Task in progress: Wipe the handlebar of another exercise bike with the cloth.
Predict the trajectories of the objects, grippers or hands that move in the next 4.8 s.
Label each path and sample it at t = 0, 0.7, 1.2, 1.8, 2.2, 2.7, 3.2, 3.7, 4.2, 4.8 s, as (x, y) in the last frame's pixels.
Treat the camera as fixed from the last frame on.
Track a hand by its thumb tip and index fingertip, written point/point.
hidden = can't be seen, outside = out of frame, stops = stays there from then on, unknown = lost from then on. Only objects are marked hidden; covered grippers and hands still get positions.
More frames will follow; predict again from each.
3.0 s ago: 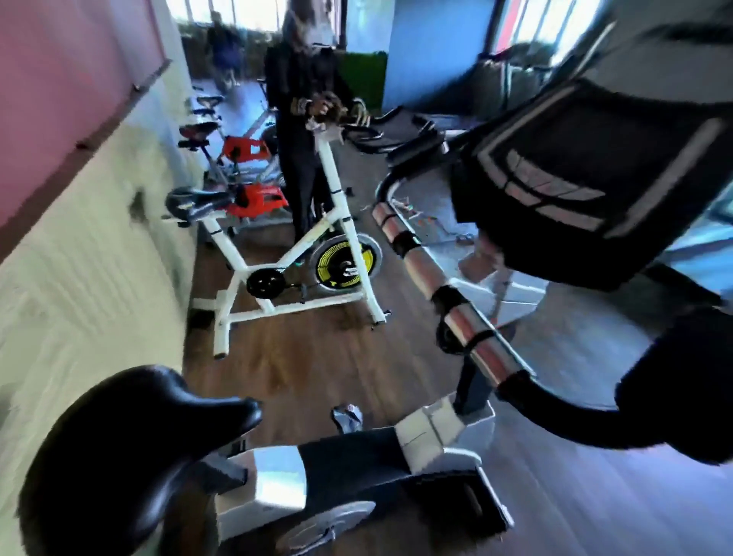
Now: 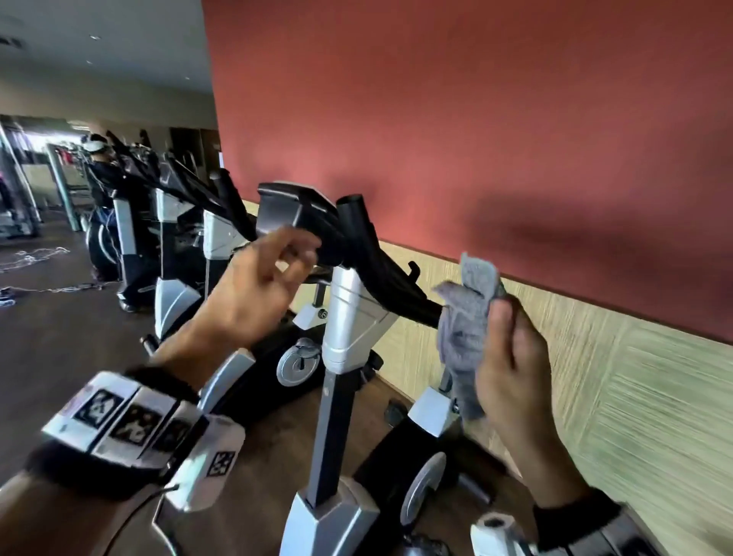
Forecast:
grey cleaning cloth: hidden (378, 315) (361, 294) (356, 312) (362, 306) (378, 290) (380, 292) (367, 284) (372, 292) (366, 287)

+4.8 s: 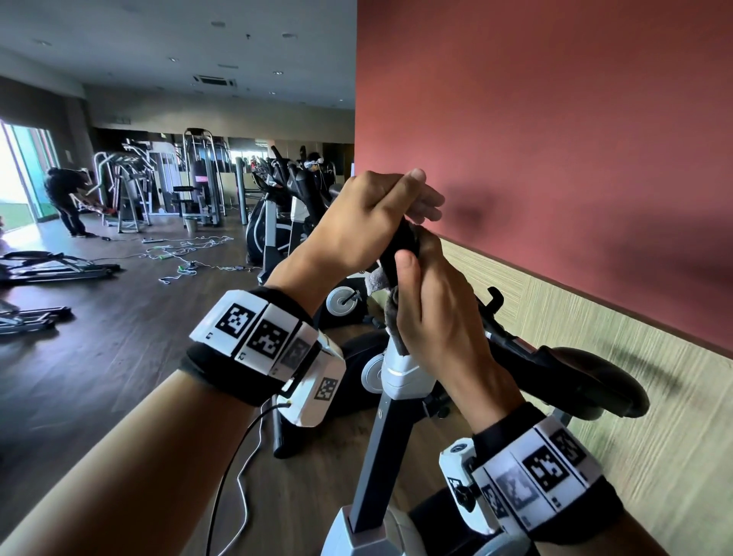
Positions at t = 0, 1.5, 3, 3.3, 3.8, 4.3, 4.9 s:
grey cleaning cloth: (393, 310) (389, 286) (397, 288) (401, 231) (401, 229) (402, 236) (429, 316)
left hand: (413, 170)/(436, 202) (389, 181)/(402, 210) (393, 202)/(390, 219) (389, 202)/(393, 216) (380, 207)/(362, 219) (381, 200)/(376, 213) (382, 209)/(394, 217)
right hand: (405, 244)/(403, 226) (363, 276)/(426, 244) (379, 262)/(444, 241) (380, 222)/(437, 198) (386, 221)/(428, 200) (388, 226)/(431, 206) (408, 297)/(456, 288)

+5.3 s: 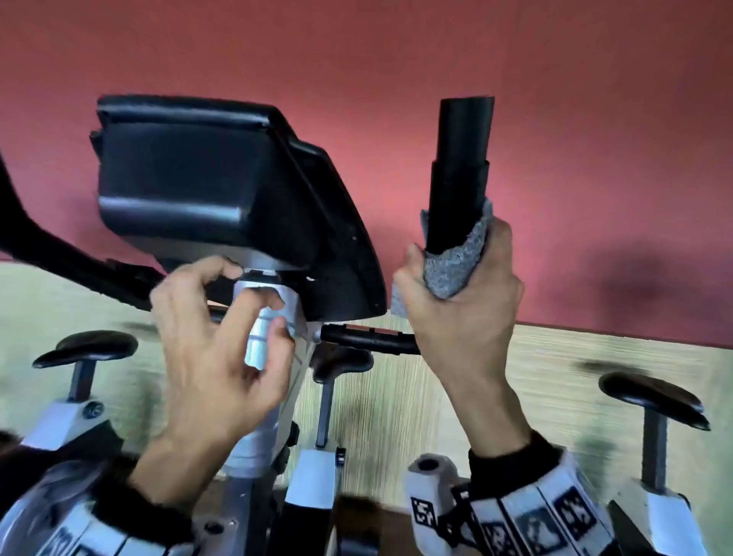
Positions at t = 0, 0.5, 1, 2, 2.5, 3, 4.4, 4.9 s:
grey cleaning cloth: (450, 266) (442, 245) (435, 279) (429, 265) (434, 290) (437, 309) (446, 333) (425, 368)
left hand: (268, 318)/(264, 304) (298, 382)/(271, 324) (289, 374)/(265, 323) (293, 366)/(263, 322) (292, 366)/(259, 329) (294, 363)/(263, 328) stops
right hand: (411, 252)/(449, 223) (411, 245)/(446, 224) (409, 282)/(496, 234) (411, 271)/(499, 226) unknown

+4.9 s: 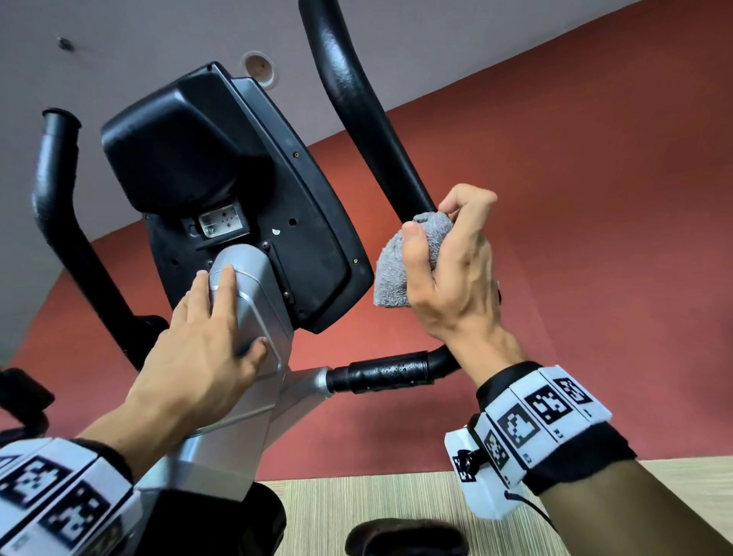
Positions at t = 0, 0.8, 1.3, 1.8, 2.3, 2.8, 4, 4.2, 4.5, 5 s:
grey cleaning cloth: (403, 259) (437, 255) (451, 259) (464, 278) (467, 315) (461, 342) (437, 362) (417, 357) (421, 367) (428, 364)
right hand: (416, 221)/(436, 217) (417, 237)/(459, 198) (420, 254)/(461, 209) (438, 288)/(478, 244) (449, 319)/(495, 280) (443, 341)/(498, 316) (406, 383)/(398, 333) (397, 383)/(382, 331) (387, 387)/(371, 337) (424, 391)/(393, 341)

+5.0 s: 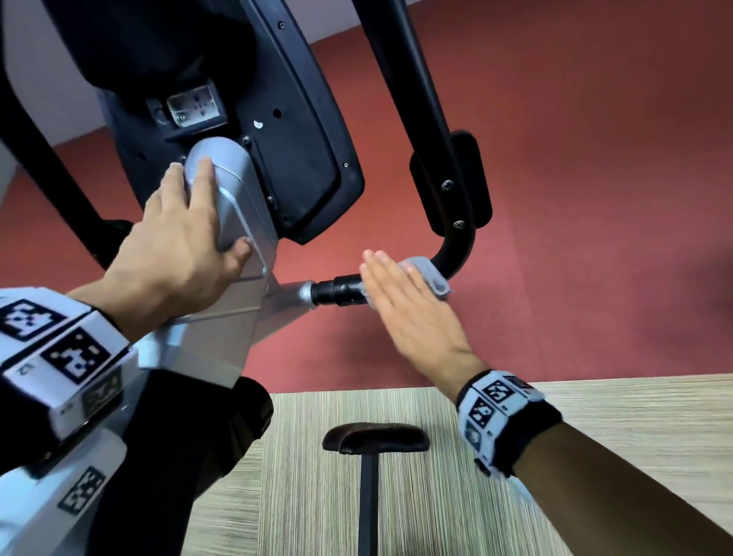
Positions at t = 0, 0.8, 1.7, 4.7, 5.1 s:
grey cleaning cloth: (412, 277) (396, 278) (368, 278) hidden hidden
right hand: (407, 302)/(379, 254) (372, 304)/(350, 254) (341, 297)/(326, 250) unknown

